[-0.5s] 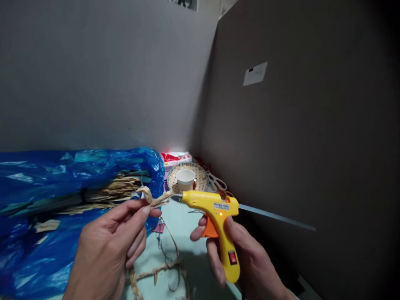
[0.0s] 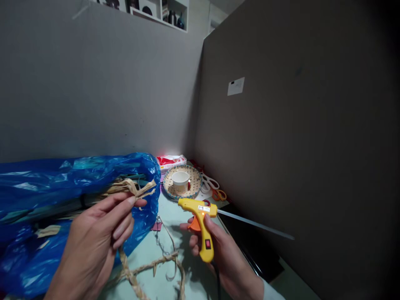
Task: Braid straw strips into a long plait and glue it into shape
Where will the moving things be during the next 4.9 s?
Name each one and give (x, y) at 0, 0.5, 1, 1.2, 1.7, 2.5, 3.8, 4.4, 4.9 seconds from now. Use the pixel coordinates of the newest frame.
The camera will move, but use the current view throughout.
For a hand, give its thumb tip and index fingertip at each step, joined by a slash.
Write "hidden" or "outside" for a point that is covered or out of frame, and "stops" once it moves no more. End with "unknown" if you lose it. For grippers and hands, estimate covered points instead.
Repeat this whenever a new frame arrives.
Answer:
yellow hot glue gun: (201, 213) (195, 214) (188, 214) stops
long braided straw plait: (125, 262) (157, 206) (174, 216) (172, 220) (177, 228) (182, 227) (176, 226) (176, 225) (181, 227)
left hand: (139, 197)/(137, 196) (162, 208)/(157, 211) (180, 220)/(178, 228) (181, 222)/(180, 230) (180, 221)/(180, 231) (184, 224)/(180, 228) (179, 223)/(174, 232) (182, 223)/(176, 231) (184, 222)/(183, 235)

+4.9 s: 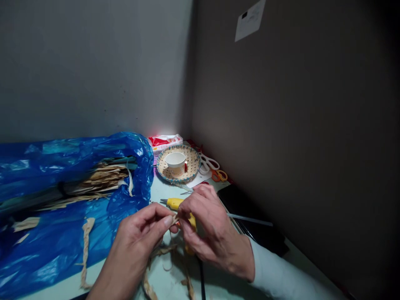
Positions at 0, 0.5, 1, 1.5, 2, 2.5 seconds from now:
long braided straw plait: (173, 219) (176, 214) (178, 214) (181, 224) stops
left hand: (177, 213)/(177, 226) (181, 217)/(177, 221) (179, 217)/(177, 218) (182, 222)/(179, 225) (186, 219)/(173, 215) (184, 219)/(176, 212)
right hand: (184, 221)/(181, 224) (179, 218)/(179, 212) (181, 216)/(183, 231) (189, 212)/(192, 227) stops

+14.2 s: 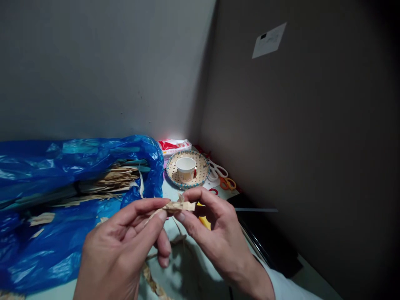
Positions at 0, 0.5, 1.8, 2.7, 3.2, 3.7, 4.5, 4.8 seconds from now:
long braided straw plait: (168, 208) (170, 210) (183, 213) (180, 214) (176, 280) (173, 268) (179, 271) (192, 227)
left hand: (171, 209)/(165, 204) (172, 208)/(170, 205) (183, 215)/(182, 211) (175, 220)/(179, 224) (176, 225)/(176, 230) (186, 219)/(187, 217) (191, 222)/(182, 246) (191, 220)/(185, 236)
right hand: (175, 211)/(178, 209) (177, 232)/(168, 230) (190, 209)/(190, 215) (189, 210)/(188, 216) (183, 212)/(190, 223) (192, 208)/(196, 219) (186, 234)/(195, 260) (201, 212)/(192, 250)

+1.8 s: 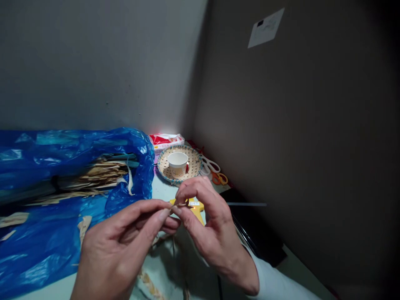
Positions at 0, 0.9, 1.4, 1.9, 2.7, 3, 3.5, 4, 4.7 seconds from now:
long braided straw plait: (171, 209) (169, 210) (161, 279) (159, 268) (165, 270) (180, 223) (168, 221) (154, 233) (151, 257)
left hand: (171, 210)/(170, 206) (163, 216)/(167, 221) (163, 221)/(164, 226) (175, 214)/(176, 212) (179, 217)/(170, 243) (179, 216)/(173, 232) unknown
right hand: (179, 204)/(178, 210) (178, 205)/(177, 211) (171, 207)/(179, 219) (181, 204)/(185, 214) (173, 230)/(182, 257) (190, 207)/(180, 247) (177, 223)/(186, 249) (192, 192)/(192, 217) (201, 194)/(175, 213)

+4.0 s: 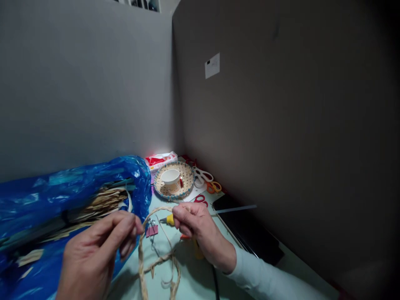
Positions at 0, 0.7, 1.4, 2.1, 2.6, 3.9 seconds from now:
long braided straw plait: (141, 246) (136, 265) outside outside outside outside
left hand: (135, 218)/(136, 227) (134, 215)/(132, 241) (106, 272)/outside outside outside outside
right hand: (173, 205)/(177, 228) (176, 206)/(159, 226) (167, 225)/(152, 255) (140, 284)/outside outside outside

